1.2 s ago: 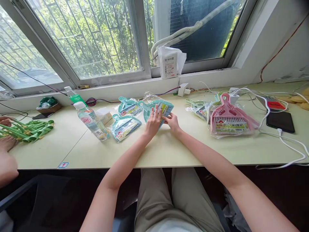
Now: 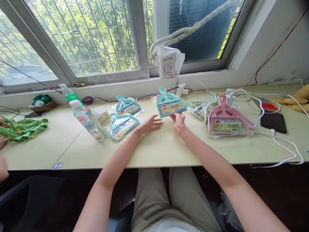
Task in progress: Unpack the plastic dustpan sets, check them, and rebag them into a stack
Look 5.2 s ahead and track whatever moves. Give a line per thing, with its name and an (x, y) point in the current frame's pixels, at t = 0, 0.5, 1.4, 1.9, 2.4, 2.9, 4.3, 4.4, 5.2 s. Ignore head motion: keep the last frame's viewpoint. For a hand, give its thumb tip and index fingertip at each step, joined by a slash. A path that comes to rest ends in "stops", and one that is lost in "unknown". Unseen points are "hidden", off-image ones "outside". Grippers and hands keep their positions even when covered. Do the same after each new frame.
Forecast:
bagged teal dustpan set: (170, 104) (158, 108) (158, 112) (162, 108) (152, 101) (125, 106) (127, 105) stops
green dustpan: (198, 110) (198, 110) (198, 110) (198, 110) (198, 110) (198, 110) (156, 108) (157, 109) (163, 106)
green brush with gray bristles: (199, 111) (199, 111) (199, 111) (199, 111) (199, 111) (199, 111) (157, 109) (158, 110) (164, 108)
colorful label card: (200, 113) (200, 113) (200, 113) (200, 113) (200, 113) (200, 113) (165, 109) (166, 110) (171, 106)
clear plastic bag: (196, 110) (196, 110) (196, 110) (196, 110) (196, 110) (196, 110) (153, 107) (153, 107) (115, 106)
left hand: (159, 116)/(162, 117) (154, 118)/(154, 114) (155, 121)/(155, 120) (156, 115)/(155, 115) (147, 116)/(145, 108) (137, 110)/(141, 110) (151, 112)/(149, 108) (151, 111)/(151, 109) (121, 109)/(108, 102)
right hand: (172, 109)/(174, 107) (162, 111)/(162, 112) (169, 112)/(170, 109) (172, 110)/(172, 106) (160, 106)/(164, 103) (145, 109)/(145, 107) (165, 109)/(165, 111) (164, 110)/(167, 109) (170, 107)/(173, 108)

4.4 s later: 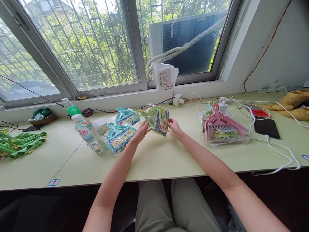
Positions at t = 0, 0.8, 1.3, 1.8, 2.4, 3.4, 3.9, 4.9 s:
green dustpan: (156, 119) (162, 116) (156, 118) (159, 125) (156, 129) (155, 132) (165, 139) (161, 130)
green brush with gray bristles: (157, 120) (163, 118) (157, 119) (159, 127) hidden (175, 122) (164, 137) (160, 131)
colorful label card: (165, 121) (170, 116) (166, 117) hidden hidden hidden (183, 125) (179, 122)
clear plastic bag: (153, 117) (117, 118) (124, 128) stops
left hand: (151, 121)/(151, 119) (122, 120)/(110, 114) (151, 122)/(150, 118) (151, 123)/(151, 120) (145, 125)/(148, 125) (147, 127)/(148, 124) (161, 128)/(161, 128) (156, 127)/(156, 126)
right hand: (163, 120)/(166, 119) (168, 117)/(171, 117) (164, 119)/(165, 119) (171, 118)/(169, 116) unknown

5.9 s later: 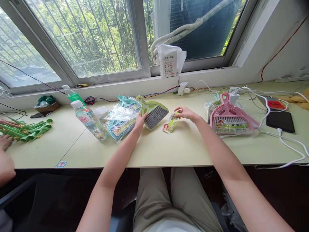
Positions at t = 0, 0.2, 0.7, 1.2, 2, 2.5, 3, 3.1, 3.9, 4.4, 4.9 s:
green dustpan: (153, 112) (156, 112) (158, 112) (159, 108) (165, 110) (161, 117) (161, 116) (160, 117) (159, 113) (160, 109) (158, 108)
green brush with gray bristles: (154, 114) (156, 114) (158, 113) (159, 108) (165, 110) (161, 116) (161, 116) (159, 116) (158, 112) (160, 109) (158, 108)
colorful label card: (170, 122) (162, 114) (161, 118) (164, 113) (168, 113) (165, 118) (165, 118) (164, 118) (162, 116) (163, 114) (162, 113)
clear plastic bag: (122, 117) (122, 117) (122, 117) (122, 117) (127, 110) (128, 112) (128, 112) (129, 111) (147, 100) (155, 105) (156, 101)
left hand: (149, 111)/(146, 109) (152, 111)/(150, 108) (157, 117)/(150, 108) unknown
right hand: (173, 117)/(173, 112) (166, 112)/(166, 111) (167, 111)/(172, 105) (164, 111)/(165, 110) (169, 112)/(171, 110) (167, 117)/(166, 114) (166, 116)/(166, 114) (165, 117)/(165, 115) (163, 114)/(163, 113) (162, 113)/(164, 112) (163, 111)/(165, 110)

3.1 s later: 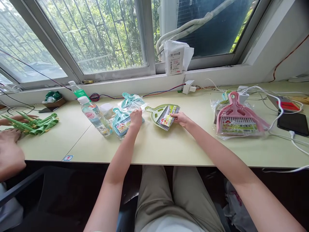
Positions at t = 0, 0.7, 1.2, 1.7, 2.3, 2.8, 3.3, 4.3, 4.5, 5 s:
green dustpan: (164, 115) (164, 111) (165, 107) (163, 106) (164, 105) (168, 103) (167, 104) (178, 97) (171, 102) (171, 105)
green brush with gray bristles: (164, 114) (163, 110) (165, 107) (163, 106) (164, 105) (168, 104) (167, 104) (178, 97) (171, 102) (171, 105)
colorful label card: (168, 116) (167, 114) (168, 112) (167, 111) (168, 110) (171, 109) (169, 110) (181, 102) (173, 108) (173, 110)
clear plastic bag: (134, 108) (152, 98) (161, 103) (162, 99) (163, 99) (168, 99) (166, 100) (177, 95) (171, 100) (171, 103)
left hand: (141, 117)/(142, 112) (148, 110)/(152, 107) (161, 112)/(165, 107) (147, 103)/(148, 101) (148, 103)/(156, 103) (162, 108)/(162, 107) (158, 110)/(157, 108) (169, 112)/(174, 112) (159, 108)/(160, 106) (166, 114)/(161, 109)
right hand: (170, 115)/(170, 113) (167, 112)/(168, 111) (167, 111)/(169, 110) (168, 109)/(170, 109) (169, 109)/(171, 108) (171, 107)/(174, 107) (170, 109)/(172, 109) (182, 101)/(184, 101) (175, 106)/(177, 106) (174, 108)/(175, 111)

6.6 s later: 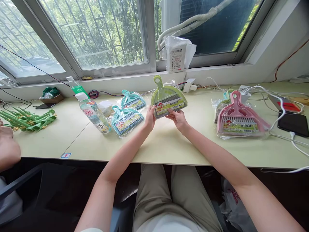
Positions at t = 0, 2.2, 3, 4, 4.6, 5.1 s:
green dustpan: (168, 100) (161, 105) (171, 103) (131, 100) (141, 99) (141, 99)
green brush with gray bristles: (168, 100) (161, 105) (170, 103) (132, 100) (140, 100) (140, 100)
colorful label card: (169, 106) (164, 108) (171, 109) (133, 104) (144, 103) (144, 103)
clear plastic bag: (168, 98) (160, 105) (171, 102) (131, 99) (141, 99) (141, 99)
right hand: (167, 109)/(170, 109) (175, 107)/(174, 108) (179, 109)/(180, 104) (142, 104)/(140, 99) (173, 116)/(169, 117) (171, 118)/(167, 117)

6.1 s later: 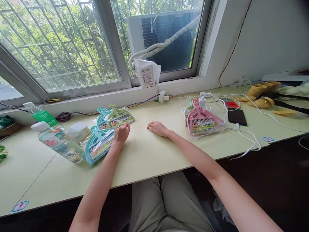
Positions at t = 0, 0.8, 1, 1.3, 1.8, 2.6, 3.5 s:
teal dustpan with brush: (100, 143) (140, 137) (139, 141) (145, 129) (137, 121) (131, 120) (149, 117)
colorful label card: (103, 149) (139, 144) (137, 148) (147, 136) (142, 128) (162, 118) (168, 115)
clear plastic bag: (100, 144) (141, 137) (140, 141) (146, 130) (137, 119) (130, 118) (93, 118)
left hand: (129, 126)/(128, 126) (129, 125)/(129, 123) (133, 129)/(134, 128) (137, 126)/(134, 120) (130, 124)/(129, 121) (123, 122)/(123, 122) (101, 127)/(89, 126)
right hand: (150, 129)/(147, 129) (151, 124)/(150, 123) (144, 136)/(143, 125) (150, 120)/(150, 111) (143, 126)/(145, 134) (163, 116)/(166, 111) (157, 118)/(158, 118)

